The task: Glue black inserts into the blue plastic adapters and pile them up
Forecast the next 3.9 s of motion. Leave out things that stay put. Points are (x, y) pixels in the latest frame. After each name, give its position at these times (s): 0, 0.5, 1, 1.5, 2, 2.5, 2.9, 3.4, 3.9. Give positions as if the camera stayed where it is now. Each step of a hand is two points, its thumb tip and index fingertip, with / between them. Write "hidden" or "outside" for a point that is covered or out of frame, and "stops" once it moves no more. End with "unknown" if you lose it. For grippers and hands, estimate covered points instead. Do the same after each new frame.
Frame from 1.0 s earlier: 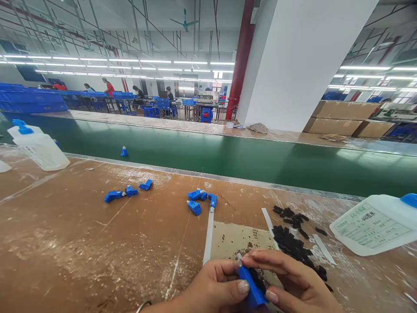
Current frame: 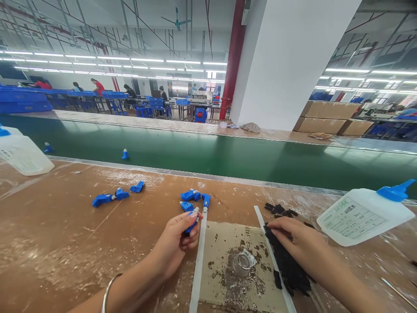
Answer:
blue plastic adapter: (192, 224) (176, 206) (171, 201) (131, 196) stops
blue plastic adapter: (125, 155) (125, 155) (125, 155) (125, 155) (125, 155) (125, 155) (125, 155) (162, 156) (176, 157)
small black insert: hidden hidden hidden hidden hidden hidden hidden (267, 231) (251, 254)
left hand: (201, 213)/(202, 220) (182, 193)/(186, 200) (180, 193)/(178, 201) (161, 194)/(164, 186) (176, 211)/(187, 208) (182, 216)/(189, 210) (185, 218)/(194, 211) (164, 156)/(158, 153) (179, 155)/(179, 157)
right hand: (274, 228)/(268, 229) (279, 236)/(263, 240) (278, 237)/(265, 243) (273, 237)/(264, 232) (272, 240)/(262, 237) (274, 238)/(260, 236) (268, 235)/(262, 234) (267, 236)/(258, 222) (255, 264)/(241, 234)

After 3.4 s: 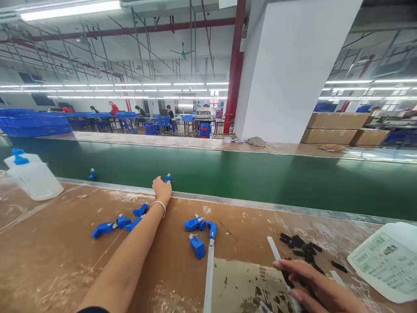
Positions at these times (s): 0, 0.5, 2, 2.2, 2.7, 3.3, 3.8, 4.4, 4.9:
blue plastic adapter: (167, 179) (181, 184) hidden hidden outside (180, 249) (165, 224) (153, 226) (141, 228)
blue plastic adapter: (197, 247) (197, 247) (197, 247) (197, 247) (197, 247) (197, 247) (197, 247) (197, 247) (198, 256)
small black insert: (289, 279) outside outside outside (219, 299) hidden hidden hidden hidden
small black insert: hidden hidden hidden hidden hidden hidden hidden (290, 279) outside
left hand: (169, 177)/(164, 174) (184, 177)/(184, 180) outside outside (220, 278)/(231, 280) (194, 230)/(192, 235) (177, 216)/(173, 226) (158, 219)/(162, 212) (193, 259)/(208, 256)
right hand: (289, 287)/(276, 265) outside/(256, 284) outside outside (313, 252)/(303, 244) (296, 271)/(278, 271) (291, 274)/(279, 270) (296, 279)/(280, 268) outside/(257, 308)

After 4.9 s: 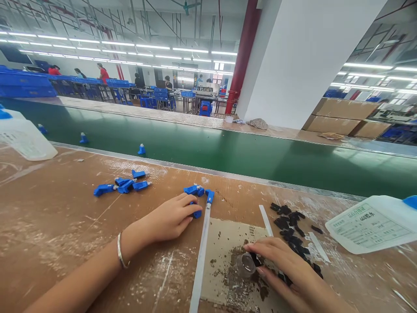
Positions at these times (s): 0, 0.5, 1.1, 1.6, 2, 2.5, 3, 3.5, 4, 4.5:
blue plastic adapter: (196, 211) (194, 212) (217, 241) (241, 273) (241, 279) (238, 280) (238, 277) (235, 263) (236, 261) (238, 277)
small black insert: (255, 259) (255, 261) (264, 253) (264, 269) (249, 276) (243, 275) (239, 276) (241, 274) (244, 272) (248, 279)
left hand: (191, 216)/(204, 214) (196, 218)/(198, 212) (222, 238)/(225, 220) (243, 273)/(243, 250) (244, 276)/(244, 256) (244, 271)/(246, 257) (241, 263)/(245, 256) (235, 258)/(236, 246) (233, 261)/(233, 243) (239, 268)/(239, 253)
right hand: (263, 266)/(245, 249) (264, 268)/(244, 250) (270, 253)/(259, 234) (270, 275)/(259, 249) (258, 282)/(246, 261) (254, 280)/(239, 259) (251, 283)/(238, 261) (245, 285)/(243, 272) (244, 277)/(240, 267) (253, 283)/(246, 270)

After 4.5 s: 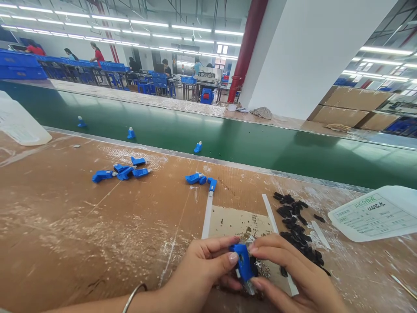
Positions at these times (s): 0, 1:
small black insert: (253, 265) (243, 257)
right hand: (257, 268)/(251, 257) (266, 258)/(259, 245)

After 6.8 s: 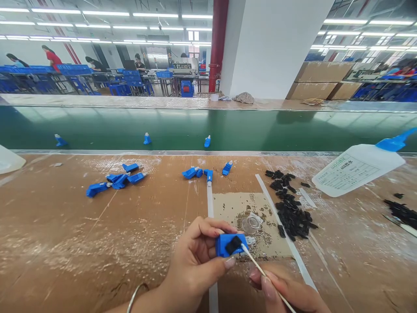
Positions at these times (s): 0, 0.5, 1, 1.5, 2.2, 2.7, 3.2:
blue plastic adapter: (232, 245) (228, 233) (202, 195) (197, 193) (196, 193) (198, 199) (209, 209)
blue plastic adapter: (207, 142) (207, 142) (207, 142) (207, 139) (205, 156) stops
blue plastic adapter: (147, 139) (147, 139) (147, 139) (147, 139) (163, 137) (184, 157) (193, 157)
small black insert: (233, 244) (228, 232) (201, 194) (198, 194) (196, 192) (198, 198) (210, 209)
left hand: (233, 262)/(219, 243) (226, 242)/(216, 229) (203, 198)/(196, 191) (194, 203)/(190, 192) (193, 201)/(189, 191) (199, 205)/(194, 195) (211, 219)/(204, 204)

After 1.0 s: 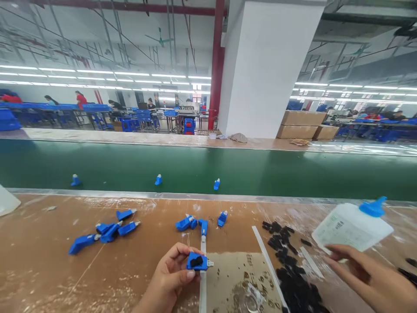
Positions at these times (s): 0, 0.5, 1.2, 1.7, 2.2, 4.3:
blue plastic adapter: (198, 263) (193, 255) (191, 255) (194, 267) (204, 285) outside
blue plastic adapter: (216, 185) (209, 188) (204, 203) stops
blue plastic adapter: (158, 180) (158, 180) (171, 186) (187, 211) (191, 211) (191, 211)
small black insert: (197, 262) (193, 256) (192, 254) (194, 266) (206, 284) hidden
left hand: (198, 269)/(192, 255) (188, 271)/(185, 251) (187, 269)/(185, 250) (194, 278)/(189, 258) (206, 303)/(200, 275) outside
right hand: (300, 244)/(298, 237) (205, 192)/(205, 190) (170, 188)/(170, 185) (188, 214)/(187, 213) (218, 292)/(206, 280) outside/(213, 289)

